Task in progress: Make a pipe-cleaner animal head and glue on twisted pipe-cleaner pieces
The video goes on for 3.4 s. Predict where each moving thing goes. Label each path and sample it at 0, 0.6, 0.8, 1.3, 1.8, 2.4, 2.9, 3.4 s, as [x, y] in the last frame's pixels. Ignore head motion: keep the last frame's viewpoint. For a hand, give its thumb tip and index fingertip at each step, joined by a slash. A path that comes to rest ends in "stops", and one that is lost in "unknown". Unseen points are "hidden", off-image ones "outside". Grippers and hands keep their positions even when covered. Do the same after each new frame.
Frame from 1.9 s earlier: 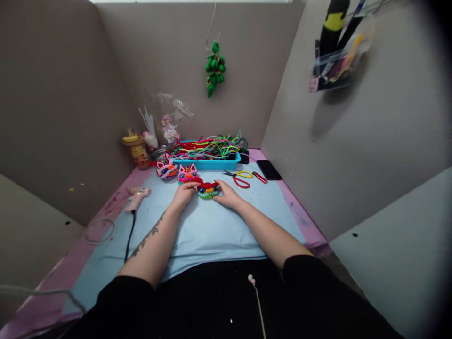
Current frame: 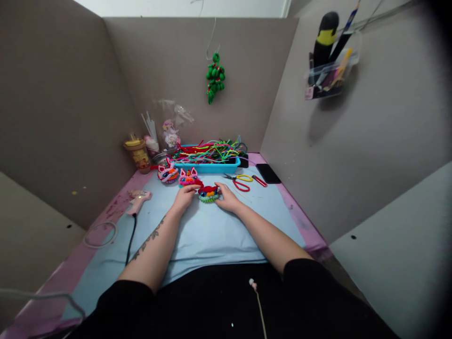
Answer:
left hand: [197, 192]/[200, 187] [204, 194]/[198, 190] [206, 196]/[203, 193] [206, 197]/[206, 195] [205, 197]/[206, 196] [207, 195]/[203, 189] [206, 195]/[203, 187] [204, 197]/[205, 196]
right hand: [217, 201]/[214, 184] [211, 192]/[209, 188] [210, 193]/[209, 193] [214, 195]/[212, 198] [216, 195]/[215, 196] [207, 199]/[207, 193] [213, 195]/[214, 198] [212, 200]/[212, 202]

